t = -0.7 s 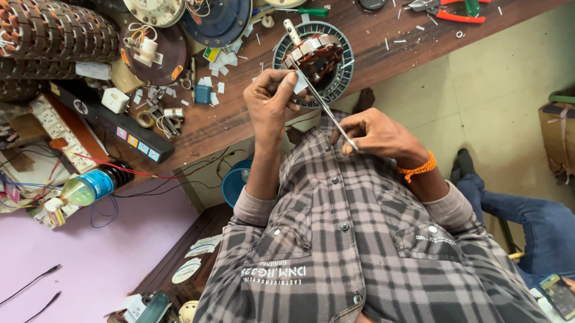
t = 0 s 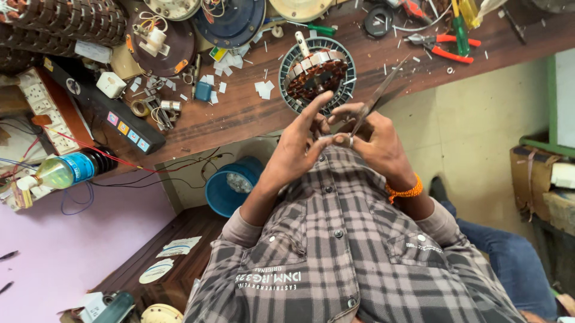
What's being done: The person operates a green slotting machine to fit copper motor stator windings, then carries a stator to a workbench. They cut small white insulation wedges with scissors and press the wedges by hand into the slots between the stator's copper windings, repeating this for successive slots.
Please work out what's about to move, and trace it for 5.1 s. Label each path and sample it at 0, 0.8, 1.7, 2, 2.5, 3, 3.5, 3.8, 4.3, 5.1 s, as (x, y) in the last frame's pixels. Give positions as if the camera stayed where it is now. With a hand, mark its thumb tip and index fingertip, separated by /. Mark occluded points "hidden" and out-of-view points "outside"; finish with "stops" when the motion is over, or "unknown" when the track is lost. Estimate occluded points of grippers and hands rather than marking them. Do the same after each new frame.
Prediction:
steel scissors: (369, 105) (376, 107) (327, 126) (327, 126) (331, 131) (342, 112) (321, 124) (322, 129) (323, 126) (328, 129)
small white insulation paper piece: hidden hidden (307, 105) (304, 103) (304, 104) (305, 97) (297, 93) (295, 99) (296, 96) (304, 103)
left hand: (329, 141)/(330, 99) (328, 129)/(334, 118) (301, 98)/(304, 95) (298, 96)/(301, 93) (298, 96)/(301, 96) (292, 96)/(292, 87) (289, 94)/(290, 87) (287, 98)/(290, 90) (289, 94)/(291, 89) (295, 99)/(299, 95)
right hand: (338, 138)/(338, 115) (341, 125)/(348, 116) (340, 177)/(325, 154) (341, 173)/(332, 158) (346, 172)/(343, 167) (344, 169)/(333, 143) (335, 172)/(323, 150) (336, 174)/(331, 161) (339, 173)/(334, 161) (341, 175)/(339, 165)

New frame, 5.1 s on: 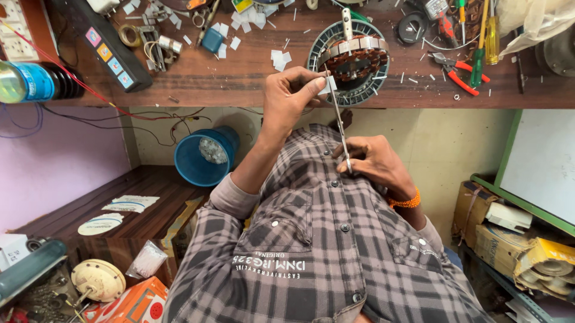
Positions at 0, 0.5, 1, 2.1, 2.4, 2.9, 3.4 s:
steel scissors: (339, 119) (404, 79) (395, 67) stops
small white insulation paper piece: (327, 85) (323, 83) (333, 107) (341, 110) (343, 111) (350, 114) (344, 122)
left hand: (320, 79)/(323, 76) (319, 80)/(324, 74) (327, 107)/(330, 103) (339, 111)/(339, 107) (343, 113)/(344, 105) (344, 115)/(349, 108) (339, 121)/(341, 118)
right hand: (339, 168)/(338, 157) (377, 121)/(375, 111) (394, 72)/(403, 58) (348, 110)/(347, 106) (352, 109)/(350, 108) (359, 112)/(359, 104) (347, 125)/(352, 121)

